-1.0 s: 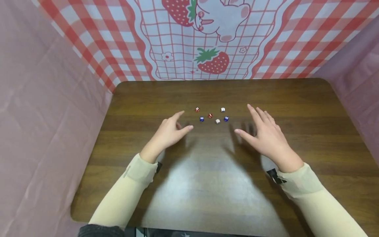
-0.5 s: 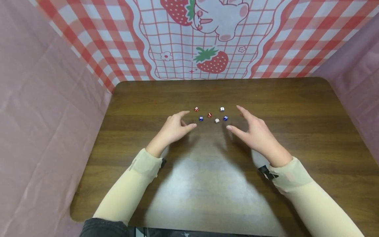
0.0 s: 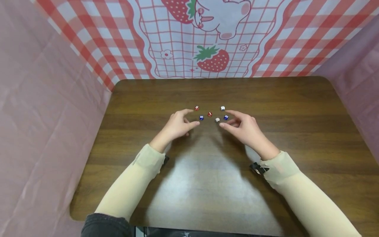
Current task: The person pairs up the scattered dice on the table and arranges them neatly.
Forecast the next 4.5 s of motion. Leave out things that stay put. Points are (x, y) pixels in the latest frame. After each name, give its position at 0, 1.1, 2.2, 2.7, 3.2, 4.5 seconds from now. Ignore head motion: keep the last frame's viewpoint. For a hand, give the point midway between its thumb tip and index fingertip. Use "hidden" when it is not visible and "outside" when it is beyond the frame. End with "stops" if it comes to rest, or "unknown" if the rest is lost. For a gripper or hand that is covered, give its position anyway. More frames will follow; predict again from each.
blue die: (201, 118) (201, 118) (202, 118) (202, 122) (204, 127) (208, 138)
left hand: (200, 116) (206, 116) (207, 118) (207, 122) (209, 128) (211, 139)
right hand: (225, 117) (216, 122) (217, 125) (216, 125) (215, 126) (213, 137)

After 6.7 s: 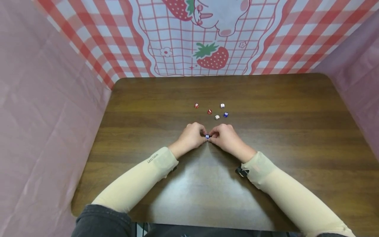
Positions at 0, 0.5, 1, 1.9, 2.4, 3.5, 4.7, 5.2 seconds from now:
blue die: (226, 115) (226, 115) (226, 115) (226, 115) (226, 115) (225, 115) (223, 124) (220, 129)
right hand: (212, 137) (212, 137) (211, 137) (222, 122) (230, 114) (229, 116) (226, 124) (223, 129)

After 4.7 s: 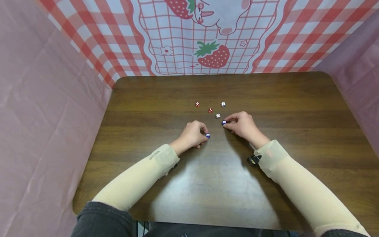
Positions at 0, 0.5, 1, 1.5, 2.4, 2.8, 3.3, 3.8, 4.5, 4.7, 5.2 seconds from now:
blue die: (224, 123) (221, 128) (215, 135) stops
left hand: (210, 137) (210, 137) (211, 137) (211, 137) (212, 137) (212, 138) (212, 137) (213, 124) (223, 116) stops
right hand: (227, 123) (224, 128) (217, 135) stops

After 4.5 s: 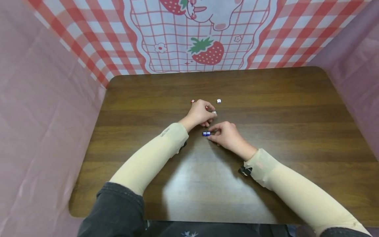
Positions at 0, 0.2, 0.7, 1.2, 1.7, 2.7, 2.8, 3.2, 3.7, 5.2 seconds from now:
white die: (214, 113) (214, 113) (214, 113) (211, 116) (207, 119) (204, 125) (203, 125) (204, 126) hidden (204, 126)
left hand: (219, 113) (218, 114) (218, 115) (215, 117) (211, 121) (207, 127) stops
right hand: (211, 135) (211, 135) (211, 134) (211, 135) (211, 135) (211, 135) (211, 135) (211, 134) (217, 128) (221, 101)

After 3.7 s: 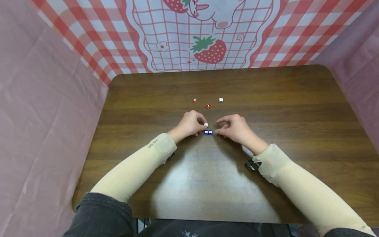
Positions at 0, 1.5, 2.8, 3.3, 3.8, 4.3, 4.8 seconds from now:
white die: (221, 100) (221, 100) (221, 102) (220, 104) (217, 112) (213, 120) (211, 125)
right hand: (219, 127) (223, 100) (222, 103) (221, 106) (219, 114) (215, 121) (212, 126)

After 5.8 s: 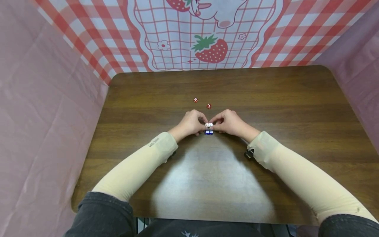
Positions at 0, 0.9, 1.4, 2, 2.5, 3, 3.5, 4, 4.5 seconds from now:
red die: (195, 100) (195, 100) (195, 100) (196, 100) (196, 100) (198, 105) (199, 109) (201, 112) (203, 115)
left hand: (212, 127) (207, 119) (198, 102) (200, 102) (201, 102) (202, 106) (204, 110) (206, 115) (208, 117)

